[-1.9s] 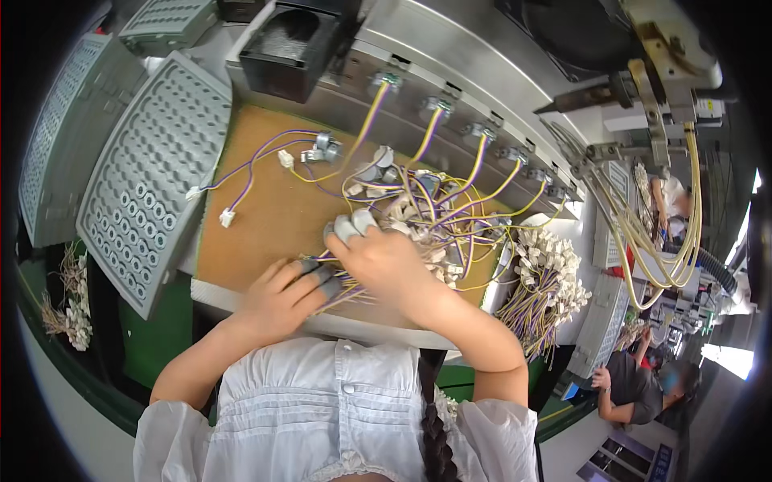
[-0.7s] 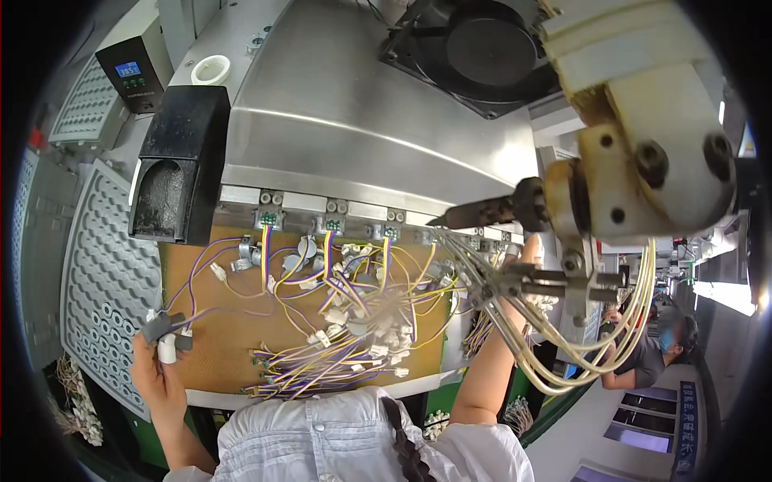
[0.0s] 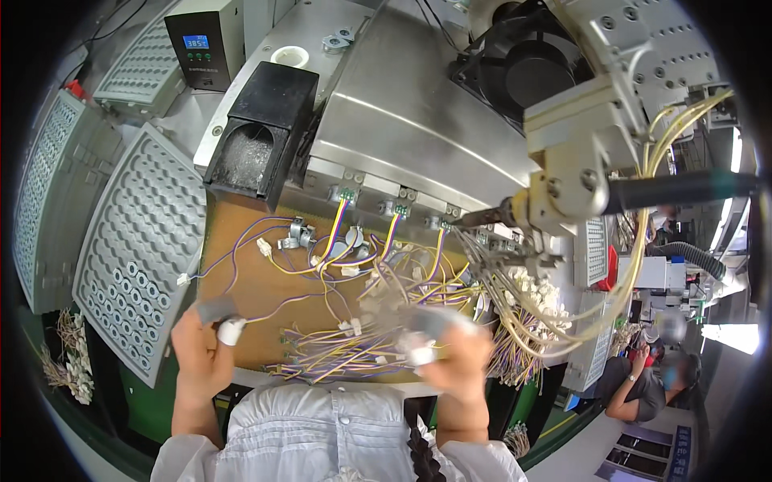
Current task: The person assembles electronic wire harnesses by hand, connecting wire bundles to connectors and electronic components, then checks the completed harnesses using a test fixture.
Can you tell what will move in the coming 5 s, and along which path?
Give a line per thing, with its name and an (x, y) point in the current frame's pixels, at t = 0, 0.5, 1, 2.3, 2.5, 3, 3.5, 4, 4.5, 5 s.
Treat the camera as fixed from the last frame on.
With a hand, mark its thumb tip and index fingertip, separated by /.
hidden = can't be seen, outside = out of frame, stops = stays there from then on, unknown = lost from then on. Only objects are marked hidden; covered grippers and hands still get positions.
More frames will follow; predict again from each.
small round silver motor: hidden hidden (117, 284) (298, 343) (300, 322) (374, 251) (355, 244) (345, 193) stops
yellow-purple wire harness: (280, 305) (280, 314) (290, 303) (330, 341) (333, 333) (372, 300) (354, 280) (336, 229) stops
yellow-purple wire harness: hidden hidden hidden hidden hidden hidden (311, 316) (322, 309) (325, 342) (340, 305)
left hand: (233, 324)/(229, 308) (144, 288)/(130, 264) (105, 293)/(99, 268) (278, 335)/(286, 325) (281, 323)/(293, 303) (276, 300)/(278, 279) (280, 329)/(273, 318) (284, 324)/(285, 314) (135, 270)/(122, 234) (116, 275)/(96, 246)
right hand: (399, 341)/(413, 307) (286, 326)/(277, 308) (282, 320)/(286, 302) (322, 345)/(327, 344) (318, 321)/(317, 318) (372, 274)/(365, 250) (371, 241)/(343, 241) (345, 220)/(326, 212) (315, 346)/(322, 326) (319, 322)/(339, 311)

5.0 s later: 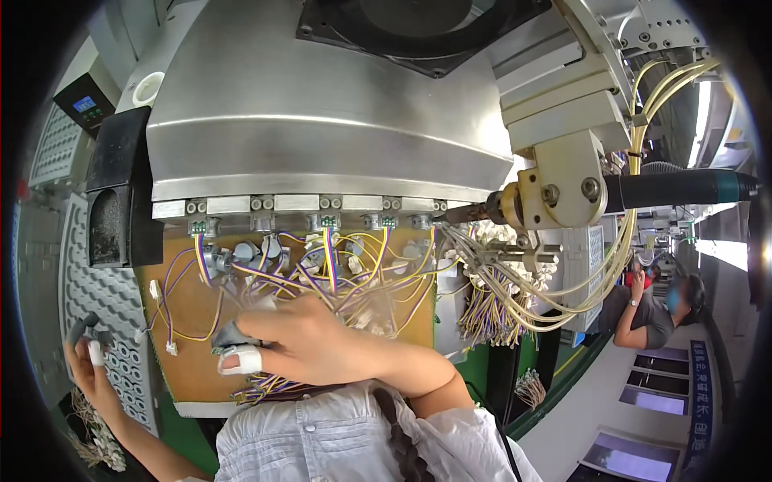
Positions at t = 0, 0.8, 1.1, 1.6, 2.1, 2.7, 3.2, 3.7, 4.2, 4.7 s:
small round silver motor: (92, 336) (238, 382) (241, 354) (271, 281) (266, 222) stops
small round silver motor: hidden hidden hidden hidden hidden hidden (106, 349) (248, 380) (273, 392) (294, 376)
yellow-purple wire harness: (247, 341) (270, 375) (276, 367) (274, 324) (264, 268) stops
yellow-purple wire harness: hidden hidden hidden hidden (261, 347) (261, 343) (305, 347) (285, 388) (307, 392) (327, 383)
left hand: (91, 349)/(68, 328) (227, 372)/(235, 357) (234, 359)/(233, 339) (250, 381)/(243, 370) (229, 346)/(217, 340) (218, 351)/(216, 342) (113, 354)/(100, 337) (260, 387)/(241, 351) (274, 388)/(271, 366) (266, 379)/(278, 364)
right hand: (231, 364)/(254, 343) (275, 382)/(292, 370) (268, 353)/(269, 345) (287, 276)/(268, 272) (295, 215)/(262, 220) (282, 257)/(279, 229) (319, 322)/(311, 308) (276, 391)/(287, 371) (300, 402)/(315, 377) (310, 376)/(308, 364)

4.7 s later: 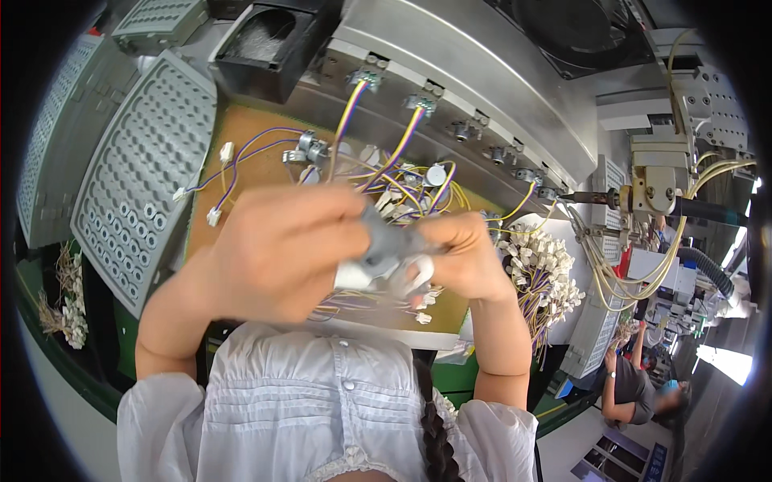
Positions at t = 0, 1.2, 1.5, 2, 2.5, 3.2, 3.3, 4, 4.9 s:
small round silver motor: (382, 257) (464, 130) stops
small round silver motor: hidden hidden hidden hidden (78, 209) (126, 223) (129, 224) (259, 254) (259, 254)
yellow-purple wire harness: (408, 280) (446, 162) stops
yellow-purple wire harness: hidden (318, 254) (279, 246) (306, 229) hidden hidden hidden hidden hidden
silver motor with attached wires: hidden hidden hidden hidden (483, 223) (483, 223) (482, 226) (465, 237) (488, 232)
silver motor with attached wires: hidden hidden hidden hidden hidden hidden hidden (483, 237) (470, 266)
left hand: (336, 259)/(370, 240) (277, 253)/(271, 235) (235, 253)/(233, 229) (79, 227)/(77, 213) (80, 212)/(70, 199) (410, 281)/(439, 268) (433, 270)/(460, 261) (457, 270)/(465, 216) (438, 268)/(479, 250)
right hand: (388, 270)/(384, 262) (404, 223)/(410, 189) (322, 265)/(317, 228) (342, 228)/(343, 216) (305, 297)/(309, 250) (505, 255)/(517, 244) (502, 258)/(517, 248) (472, 296)/(508, 268) (532, 256)/(548, 252)

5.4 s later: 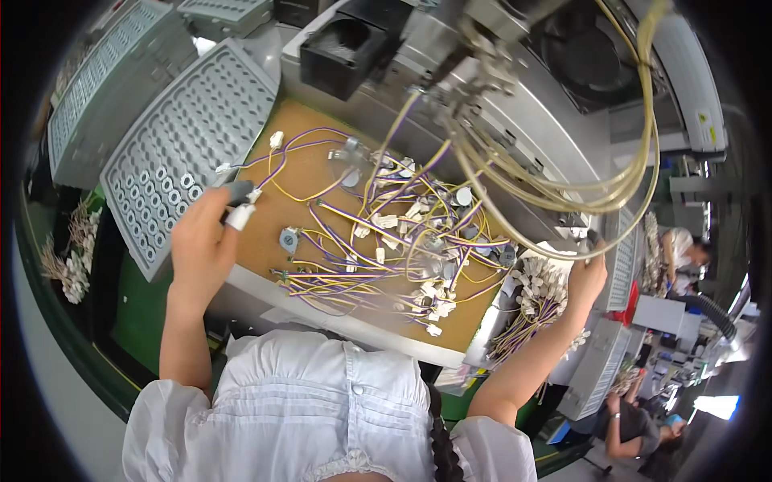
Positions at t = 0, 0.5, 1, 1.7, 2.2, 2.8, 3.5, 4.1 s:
small round silver motor: (289, 239) (292, 243) (352, 226) (383, 265) (426, 233) (472, 204) (522, 171) (522, 171)
yellow-purple wire harness: (328, 253) (325, 243) (382, 258) (409, 279) (420, 270) (466, 236) (510, 202) (510, 202)
yellow-purple wire harness: hidden hidden hidden hidden hidden hidden (324, 240) (389, 282)
left hand: (234, 216)/(237, 193) (287, 256)/(288, 227) (344, 249)/(358, 211) (346, 257)/(368, 241) (340, 245)/(358, 217) (306, 234)/(314, 217) (269, 214)/(265, 190) (196, 179)/(187, 146)
right hand: (588, 247)/(599, 234) (345, 230)/(355, 219) (364, 265)/(401, 268) (393, 282)/(398, 286) (416, 257)/(421, 241) (532, 218)/(507, 204) (353, 252)/(351, 226) (443, 248)/(440, 237)

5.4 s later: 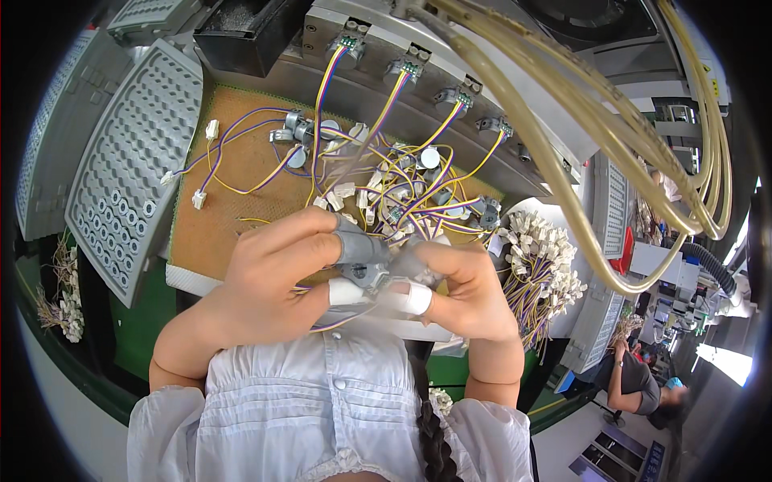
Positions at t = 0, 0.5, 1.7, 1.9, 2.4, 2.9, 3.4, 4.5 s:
small round silver motor: (362, 272) (371, 290) (470, 207) (521, 205) (396, 288) (397, 301) (513, 186) (529, 152)
yellow-purple wire harness: (384, 293) (395, 296) (447, 252) (497, 243) (401, 311) (401, 319) (492, 226) (516, 188)
left hand: (337, 281)/(343, 254) (356, 306)/(356, 269) (335, 311)/(338, 267) (317, 265)/(328, 228) (354, 308)/(388, 263) (353, 317)/(378, 278) (334, 305)/(346, 264) (265, 254)/(270, 212)
right hand: (389, 296)/(393, 290) (388, 317)/(385, 274) (467, 220)/(454, 201) (526, 211)/(499, 198) (370, 320)/(409, 281) (368, 330)/(396, 283) (526, 196)/(499, 188) (374, 305)/(379, 292)

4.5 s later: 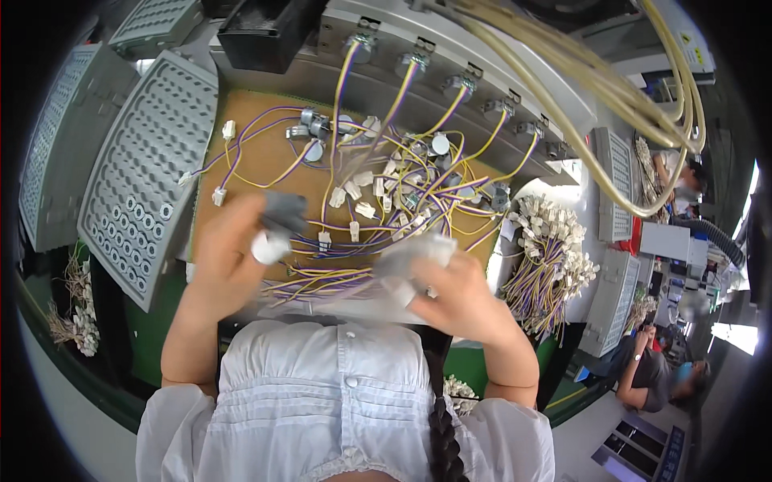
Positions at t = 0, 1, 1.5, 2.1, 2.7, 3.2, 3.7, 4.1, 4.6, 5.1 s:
small round silver motor: hidden (156, 216) (337, 221) (368, 232) (546, 186) (512, 149) (455, 100) (391, 57) stops
small round silver motor: hidden hidden hidden hidden hidden hidden hidden hidden (126, 209) (199, 213)
yellow-purple wire harness: (344, 253) (354, 245) (375, 253) (402, 252) hidden hidden hidden hidden (390, 93) (390, 93)
yellow-purple wire harness: hidden hidden hidden hidden hidden hidden (321, 226) (301, 210) (286, 186) (295, 214)
left hand: (290, 239)/(294, 199) (155, 224)/(142, 205) (346, 261)/(349, 205) (333, 234)/(348, 211) (245, 214)/(244, 196) (233, 165)/(234, 145) (273, 233)/(279, 213) (246, 215)/(247, 198) (126, 220)/(120, 204) (207, 228)/(205, 196)
right hand: (397, 287)/(402, 272) (351, 265)/(376, 257) (363, 275)/(402, 263) (381, 248)/(387, 250) (567, 196)/(544, 186) (554, 174)/(535, 174) (578, 190)/(589, 175) (438, 238)/(453, 188) (267, 202)/(289, 189) (285, 229)/(293, 206)

